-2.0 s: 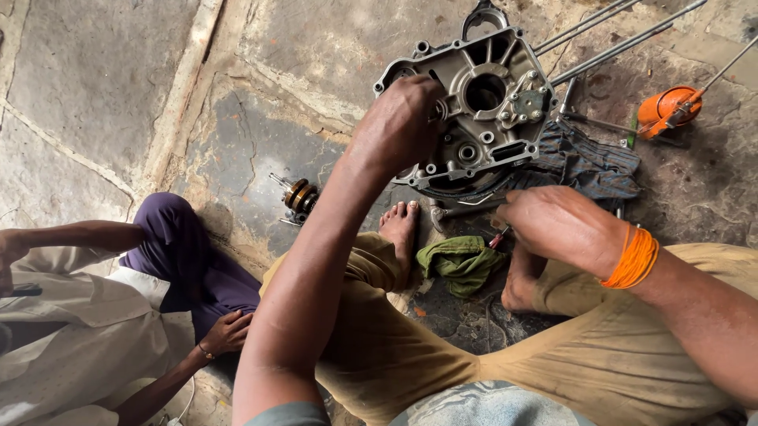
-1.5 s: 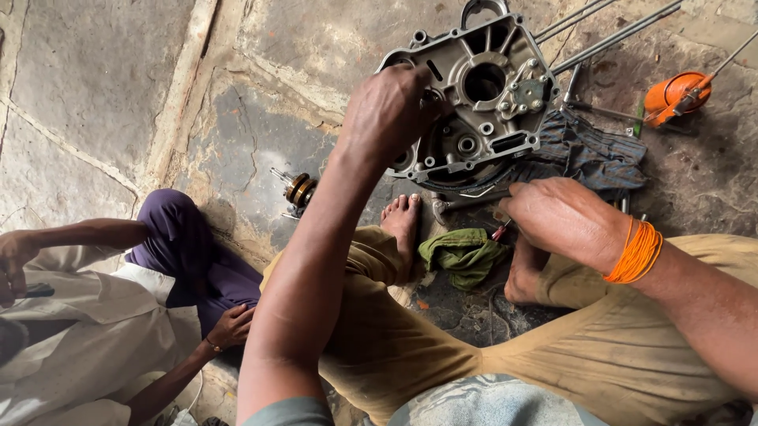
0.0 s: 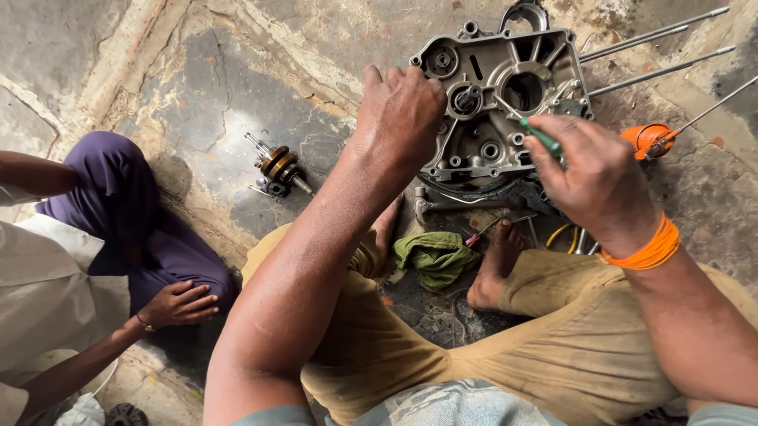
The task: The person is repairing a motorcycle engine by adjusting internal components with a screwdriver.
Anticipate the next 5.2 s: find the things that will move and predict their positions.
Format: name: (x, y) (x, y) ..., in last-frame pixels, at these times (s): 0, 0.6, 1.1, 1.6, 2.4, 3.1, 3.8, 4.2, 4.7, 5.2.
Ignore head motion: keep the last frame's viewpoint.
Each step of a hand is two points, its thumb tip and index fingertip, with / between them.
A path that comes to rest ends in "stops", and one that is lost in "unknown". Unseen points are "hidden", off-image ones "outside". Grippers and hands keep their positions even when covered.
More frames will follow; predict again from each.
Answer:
green-handled screwdriver: (529, 127) (506, 139) (514, 125) (517, 119) (536, 95) (522, 92) (524, 86) (514, 88) (508, 91) (519, 95)
left hand: (420, 118)/(421, 107) (423, 123)/(420, 110) (433, 114)/(428, 103) (459, 107)/(462, 91) (468, 97)/(458, 90) (483, 90)/(454, 89) (460, 95)/(452, 94) (474, 92)/(455, 87) (467, 106)/(470, 96) (460, 107)/(461, 94)
right hand: (527, 140)/(535, 119) (503, 156)/(510, 132) (509, 146)/(516, 125) (518, 137)/(525, 115) (530, 114)/(538, 90) (519, 117)/(528, 88) (528, 107)/(531, 80) (518, 118)/(520, 98) (522, 119)/(516, 99) (512, 127)/(519, 103)

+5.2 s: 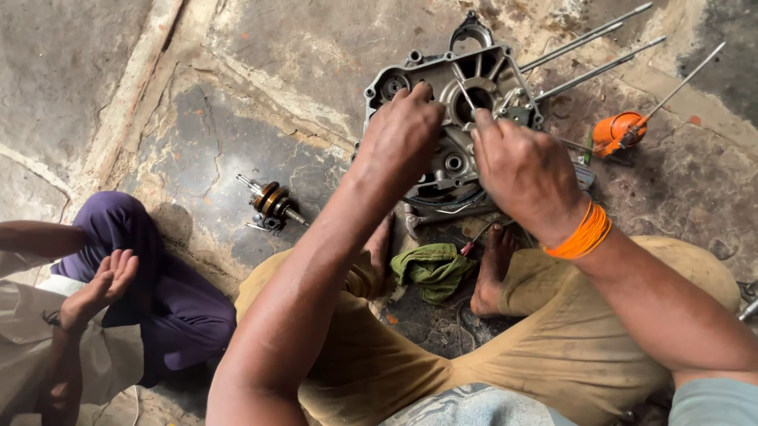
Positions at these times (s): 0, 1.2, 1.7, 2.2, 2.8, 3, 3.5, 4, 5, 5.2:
green-handled screwdriver: (474, 111) (487, 145) (477, 145) (473, 87) (471, 90) (472, 95) (491, 101) (489, 106) (494, 116) (491, 117)
left hand: (427, 127)/(426, 115) (436, 115)/(420, 111) (433, 120)/(424, 114) (428, 102)/(418, 110) (438, 104)/(428, 105) (438, 113)/(436, 105) (434, 111)/(433, 111) (450, 107)/(428, 108) (446, 102)/(422, 115) (427, 109)/(423, 110)
right hand: (472, 140)/(475, 118) (485, 154)/(486, 135) (480, 156)/(482, 138) (460, 98)/(463, 88) (457, 99)/(464, 91) (463, 100)/(466, 92) (476, 107)/(476, 100) (480, 113)/(477, 102) (482, 122)/(478, 108) (480, 123)/(477, 106)

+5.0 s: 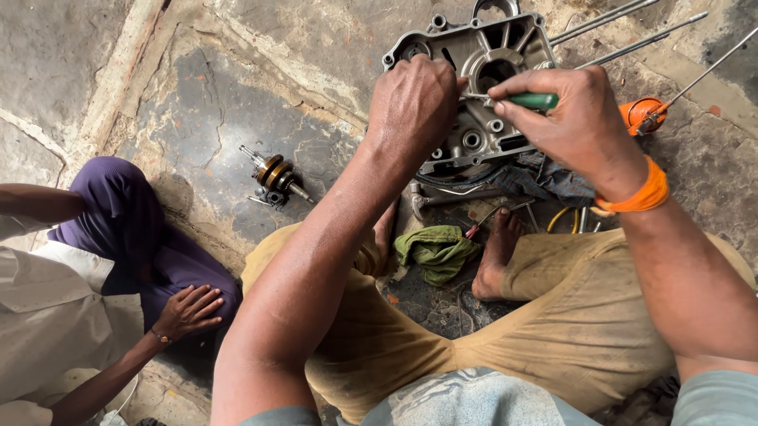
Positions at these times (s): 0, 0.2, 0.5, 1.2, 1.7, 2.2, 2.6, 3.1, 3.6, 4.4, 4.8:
left hand: (459, 83)/(433, 95) (439, 90)/(433, 90) (448, 97)/(443, 94) (451, 94)/(444, 91) (453, 96)/(443, 90) (443, 92)/(435, 87) (438, 92)/(437, 85) (439, 105)/(444, 82) (442, 103)/(442, 89) (439, 100)/(441, 92) (440, 107)/(440, 92)

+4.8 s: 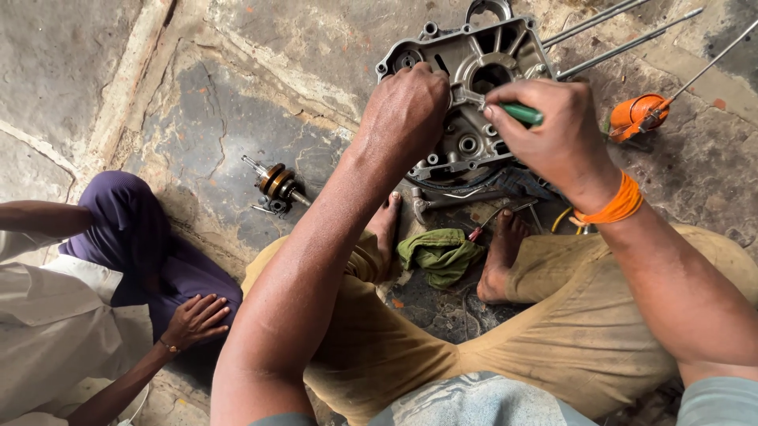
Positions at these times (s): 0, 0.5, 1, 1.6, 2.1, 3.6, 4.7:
green-handled screwdriver: (501, 106) (485, 118) (491, 114) (497, 103) (505, 102) (505, 102) (499, 128)
left hand: (431, 113)/(431, 99) (433, 107)/(429, 99) (434, 94)/(419, 94) (432, 99)/(428, 97) (439, 104)/(423, 101) (446, 97)/(426, 103) (430, 114)/(424, 103)
right hand: (489, 110)/(492, 99) (475, 124)/(475, 111) (477, 114)/(480, 110) (484, 107)/(490, 96) (489, 107)/(495, 97) (488, 108)/(492, 99) (495, 139)/(493, 122)

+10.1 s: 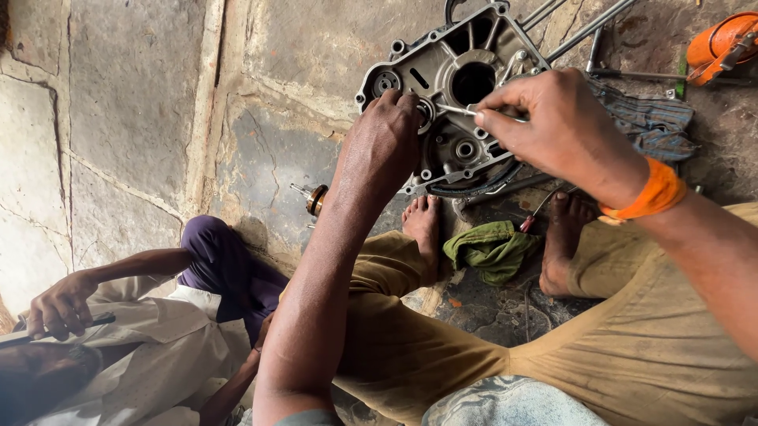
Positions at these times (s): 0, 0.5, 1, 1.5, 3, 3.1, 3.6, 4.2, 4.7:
green-handled screwdriver: (480, 115) (482, 120) (478, 118) (475, 119) (472, 128) (470, 128) (461, 118) (456, 127) (457, 127)
right hand: (480, 118)/(481, 107) (476, 122)/(479, 114) (474, 121)/(475, 115) (468, 125)/(473, 114) (470, 139)/(475, 121) (473, 137)/(475, 123) (468, 133)/(469, 124) (456, 136)/(457, 122) (457, 137)/(455, 121)

